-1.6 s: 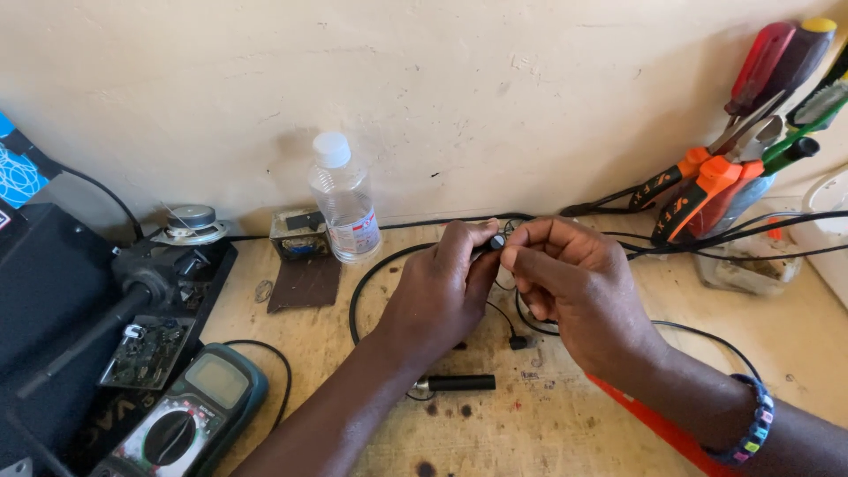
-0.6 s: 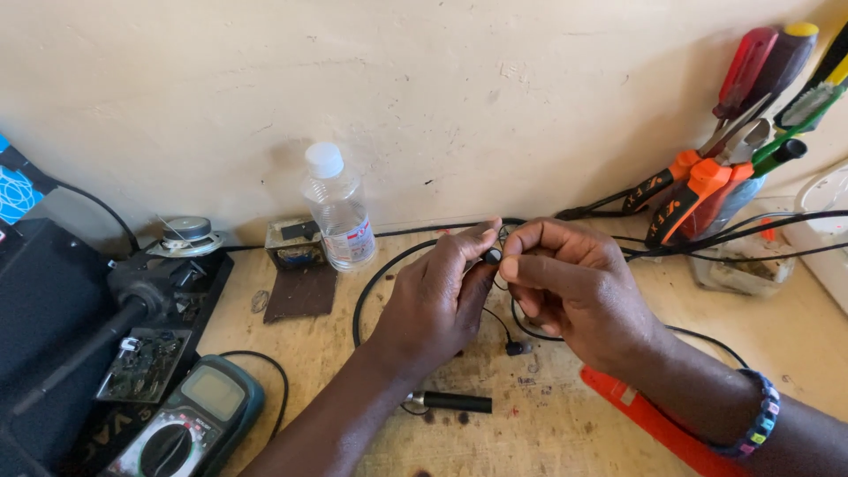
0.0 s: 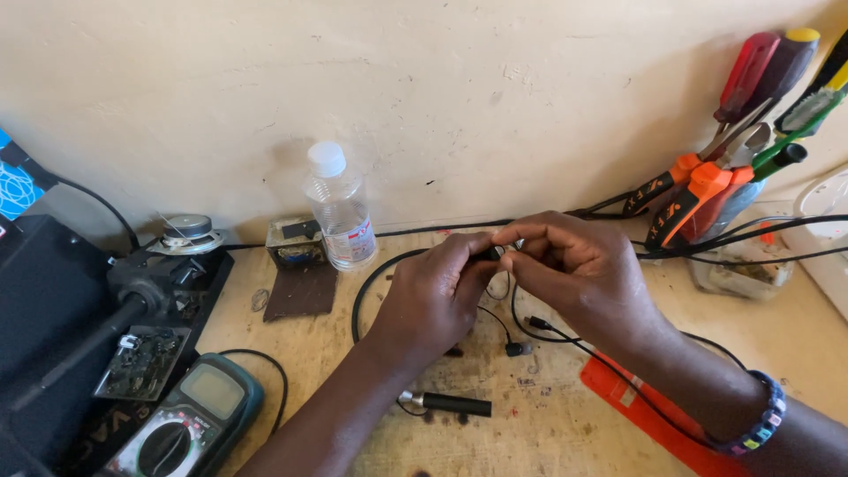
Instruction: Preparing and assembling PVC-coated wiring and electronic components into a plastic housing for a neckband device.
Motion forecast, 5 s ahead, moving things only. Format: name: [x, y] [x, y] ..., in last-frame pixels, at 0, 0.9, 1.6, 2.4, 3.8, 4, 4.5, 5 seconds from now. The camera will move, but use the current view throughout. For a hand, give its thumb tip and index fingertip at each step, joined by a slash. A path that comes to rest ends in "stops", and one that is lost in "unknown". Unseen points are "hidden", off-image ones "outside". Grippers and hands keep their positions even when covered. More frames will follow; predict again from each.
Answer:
left hand: [495, 265]/[495, 241] [472, 275]/[490, 249] [475, 276]/[496, 245] [495, 266]/[503, 245] [493, 273]/[507, 250] [495, 277]/[506, 250] [495, 281]/[509, 252] [500, 288]/[515, 257]
right hand: [506, 256]/[492, 245] [500, 259]/[489, 246] [532, 222]/[526, 222] [533, 222]/[542, 213] [536, 225]/[524, 209] [549, 223]/[503, 220] [551, 220]/[513, 241] [553, 223]/[511, 250]

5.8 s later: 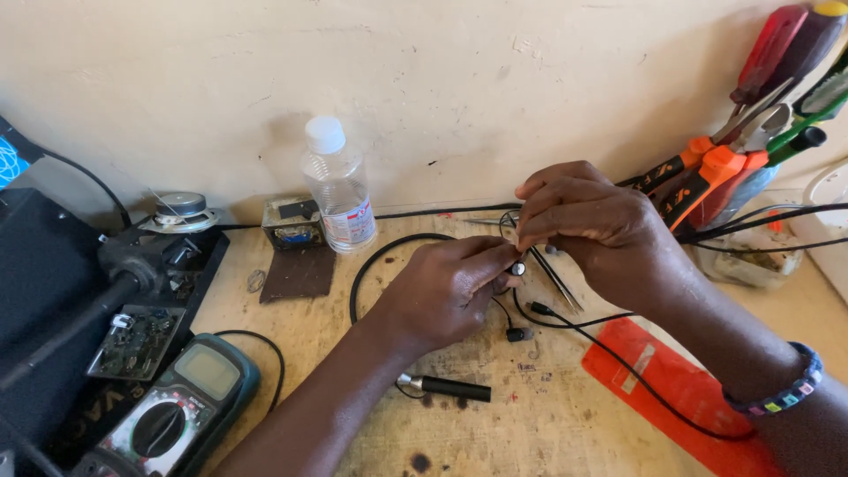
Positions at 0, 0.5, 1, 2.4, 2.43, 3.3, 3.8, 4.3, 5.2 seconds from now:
black neckband earphones: [358, 278] [357, 278] [357, 278] [341, 283] [340, 282] [328, 291] [330, 291] [328, 292] [362, 388]
left hand: [500, 280]/[522, 254] [495, 278]/[519, 249] [500, 275]/[517, 246] [493, 244]/[500, 224] [492, 243]/[499, 224] [496, 242]/[501, 228] [496, 244]/[499, 225] [493, 241]/[498, 233] [466, 231]/[464, 216]
right hand: [528, 228]/[518, 245] [540, 218]/[520, 244] [544, 215]/[521, 241] [492, 250]/[493, 233] [493, 250]/[492, 231] [521, 221]/[494, 223] [512, 232]/[502, 234] [514, 230]/[500, 233] [513, 232]/[511, 212]

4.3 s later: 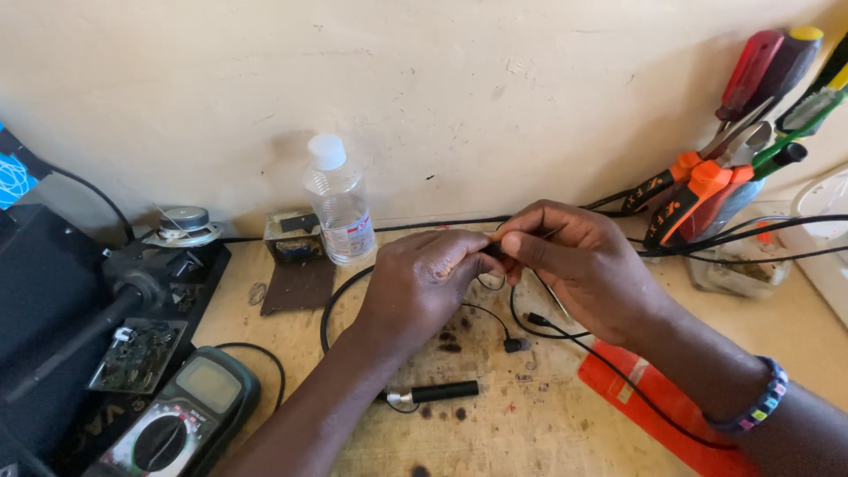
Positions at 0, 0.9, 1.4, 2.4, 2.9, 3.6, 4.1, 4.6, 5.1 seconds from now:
black neckband earphones: [329, 305] [362, 399] [392, 373] [420, 182] [436, 186] [429, 196] [416, 195] stops
thin metal needle: hidden hidden hidden hidden hidden [566, 185] [539, 288] [512, 392] [512, 392]
left hand: [490, 254]/[495, 246] [464, 244]/[462, 229] [464, 241]/[465, 202] [476, 239]/[492, 234] [491, 259]/[508, 248] [483, 254]/[506, 249] [482, 253]/[502, 248] [479, 252]/[488, 237] [484, 250]/[492, 239]
right hand: [510, 243]/[496, 246] [509, 245]/[507, 225] [503, 244]/[509, 235] [537, 257]/[513, 236] [515, 264]/[505, 207] [569, 223]/[542, 169] [519, 360]/[502, 362] [508, 281]/[514, 287] [500, 285]/[494, 286]

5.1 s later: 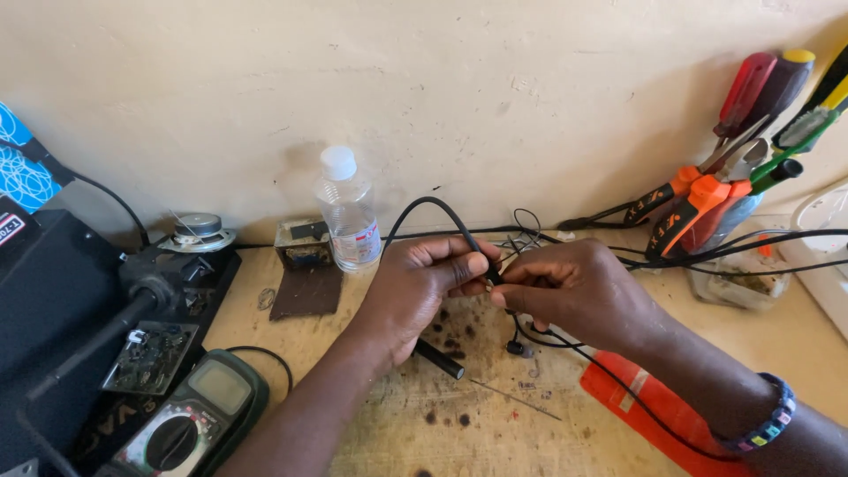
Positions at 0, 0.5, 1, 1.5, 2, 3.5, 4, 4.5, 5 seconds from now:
black neckband earphones: [419, 201] [415, 192] [413, 187] [410, 181] [415, 183] [535, 183] [584, 231] [654, 275] [659, 288]
left hand: [487, 258]/[495, 248] [474, 250]/[482, 243] [469, 243]/[475, 237] [473, 241]/[481, 224] [489, 256]/[493, 244] [413, 284]/[460, 287] [447, 342]/[488, 340] [469, 280]/[473, 296] [459, 244]/[458, 227]
right hand: [502, 293]/[496, 294] [508, 309]/[492, 300] [497, 299]/[507, 313] [497, 289]/[513, 320] [510, 288]/[512, 305] [518, 238]/[503, 223] [502, 260]/[480, 256] [531, 221]/[518, 216] [538, 221]/[519, 202]

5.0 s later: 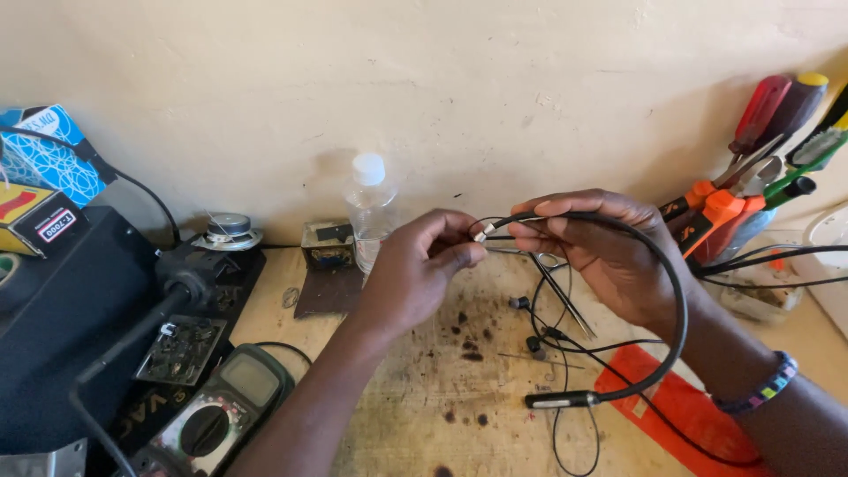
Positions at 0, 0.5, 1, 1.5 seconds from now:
black neckband earphones: [680, 298] [597, 308] [601, 317] [589, 291]
left hand: [484, 252]/[482, 235] [465, 240]/[471, 232] [476, 246]/[482, 237] [449, 225]/[455, 210]
right hand: [562, 231]/[545, 213] [604, 207]/[579, 198] [495, 239]/[479, 230] [563, 249]/[551, 232]

